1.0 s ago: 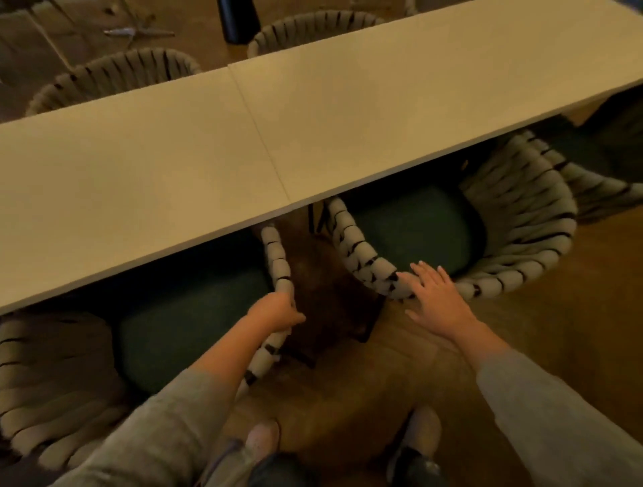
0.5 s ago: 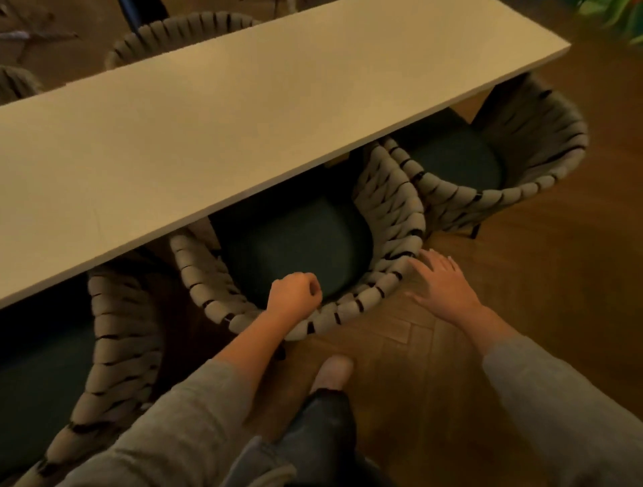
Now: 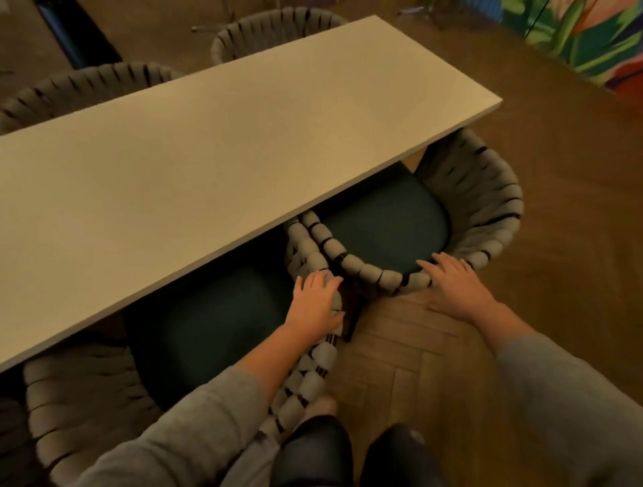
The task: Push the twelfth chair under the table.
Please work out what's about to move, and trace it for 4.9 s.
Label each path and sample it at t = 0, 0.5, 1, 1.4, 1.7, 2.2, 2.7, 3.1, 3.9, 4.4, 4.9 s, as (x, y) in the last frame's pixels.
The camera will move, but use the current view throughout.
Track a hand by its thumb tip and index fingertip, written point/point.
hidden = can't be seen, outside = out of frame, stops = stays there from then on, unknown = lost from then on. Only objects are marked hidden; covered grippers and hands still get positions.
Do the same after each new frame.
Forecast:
woven chair with green seat: (397, 223) (408, 222) (425, 224) (440, 231) (435, 221) (432, 213) (430, 216) (437, 212) (406, 230) stops
woven chair with green seat: (206, 341) (206, 341) (206, 341) (206, 341) (206, 341) (206, 341) (206, 341) (206, 341) (234, 335) (233, 357) (218, 354)
left hand: (343, 311)/(341, 274) (416, 285)/(413, 263) (436, 293)/(431, 282) (455, 302)/(450, 291) (451, 284)/(446, 275) (445, 269)/(442, 262) (440, 280)/(433, 270) (438, 287)/(429, 249) (236, 469)/(201, 439) outside outside/(188, 478)
right hand: (425, 304)/(419, 258) (505, 239)/(480, 239) (517, 247)/(495, 247) (539, 254)/(513, 256) (528, 238)/(504, 241) (517, 225)/(494, 228) (513, 234)/(489, 233) (491, 277)/(453, 253) (318, 371)/(302, 367) (332, 398)/(318, 391) (307, 404)/(295, 394)

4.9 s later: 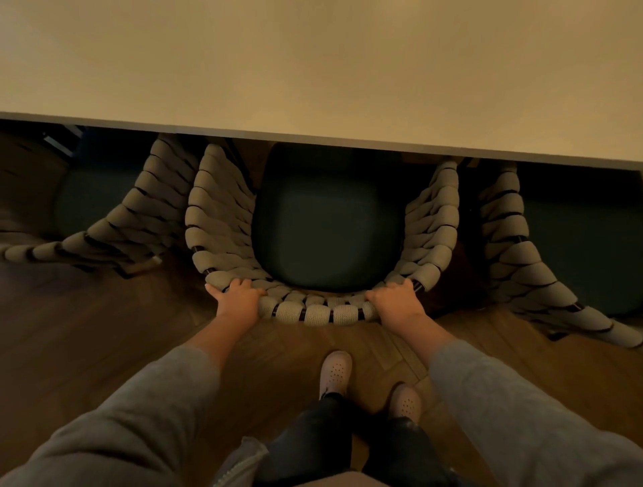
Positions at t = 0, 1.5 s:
left hand: (257, 307)/(267, 287) (266, 299)/(274, 276)

